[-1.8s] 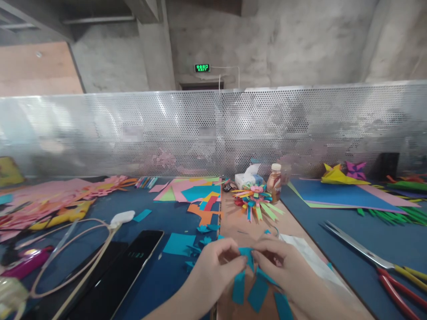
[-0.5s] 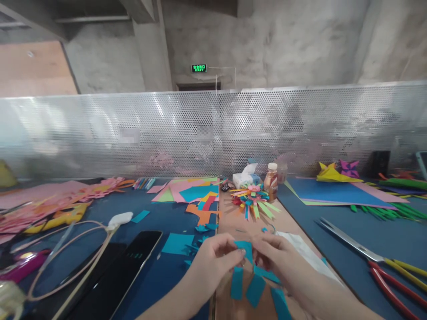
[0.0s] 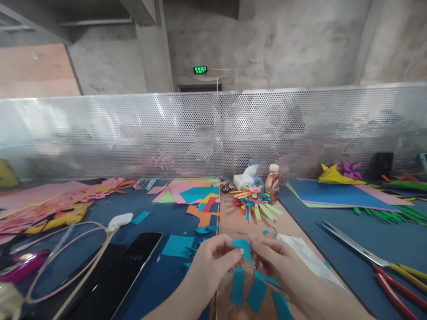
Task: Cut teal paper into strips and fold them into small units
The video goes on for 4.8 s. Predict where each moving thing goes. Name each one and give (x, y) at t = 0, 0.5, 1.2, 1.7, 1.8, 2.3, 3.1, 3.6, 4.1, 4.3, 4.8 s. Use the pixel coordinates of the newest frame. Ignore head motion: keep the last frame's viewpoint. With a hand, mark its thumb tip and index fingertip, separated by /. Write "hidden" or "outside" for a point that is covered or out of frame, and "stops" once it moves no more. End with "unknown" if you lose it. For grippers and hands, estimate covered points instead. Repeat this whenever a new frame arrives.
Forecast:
small folded teal paper strip: (243, 249) (244, 251) (244, 251) (245, 255) (245, 255) (243, 255) (245, 257) stops
left hand: (244, 250)/(239, 259) (244, 252)/(238, 260) (246, 252)/(239, 261) (247, 256)/(242, 263) (247, 257)/(242, 264) (246, 261)/(243, 267) (246, 263)/(244, 266) (244, 261)/(242, 266) (247, 264)/(248, 269) (248, 266)/(249, 270) (247, 260)/(246, 265)
right hand: (249, 241)/(255, 261) (253, 251)/(252, 264) (252, 239)/(257, 262) (248, 242)/(259, 262) (246, 245)/(257, 262) (243, 247)/(252, 260) (246, 246)/(253, 258) (246, 243)/(253, 260) (246, 246)/(254, 259) stops

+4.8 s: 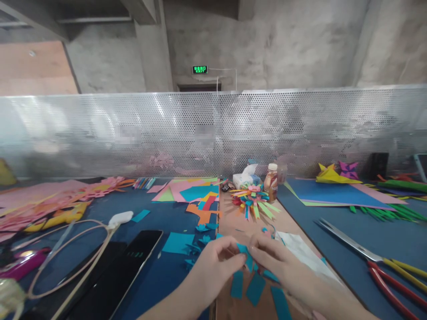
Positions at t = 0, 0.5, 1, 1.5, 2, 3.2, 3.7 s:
small folded teal paper strip: (246, 254) (244, 250) (243, 248) (244, 245) (242, 249) hidden hidden
left hand: (246, 256)/(245, 261) (245, 250)/(241, 261) (240, 239)/(242, 254) (242, 249)/(240, 251) (238, 243)/(239, 249) (181, 247)/(183, 231) (182, 233)/(183, 227)
right hand: (248, 244)/(258, 262) (247, 251)/(259, 265) (252, 257)/(240, 249) (245, 244)/(252, 254) (243, 244)/(251, 255) (199, 228)/(202, 228) (209, 222)/(209, 221)

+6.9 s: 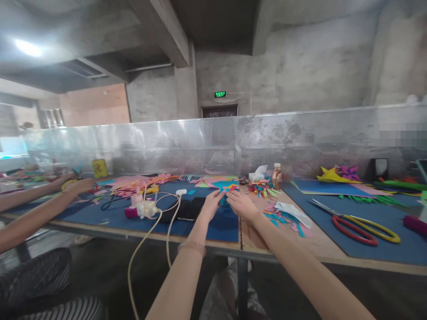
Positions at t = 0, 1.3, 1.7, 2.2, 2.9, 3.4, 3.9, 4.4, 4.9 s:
left hand: (222, 190)/(224, 190) (229, 196)/(228, 195) (231, 198)/(230, 199) (233, 200)/(232, 201) (232, 200)/(230, 194) (230, 200)/(232, 193) (224, 193)/(226, 191) (225, 192)/(227, 191) (230, 196)/(230, 194)
right hand: (230, 203)/(226, 204) (233, 197)/(230, 198) stops

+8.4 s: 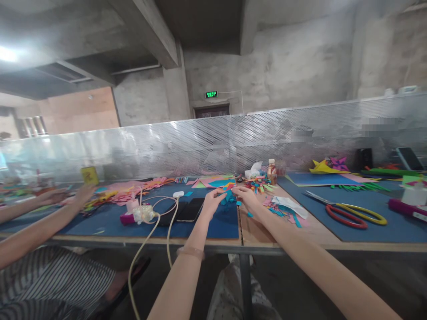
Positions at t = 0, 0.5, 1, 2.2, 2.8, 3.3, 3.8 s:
right hand: (233, 189)/(231, 189) (233, 189)/(231, 190) (234, 188)/(232, 189) (227, 202)/(226, 204) (226, 201)/(226, 204) (227, 201)/(229, 205) (227, 199)/(229, 202)

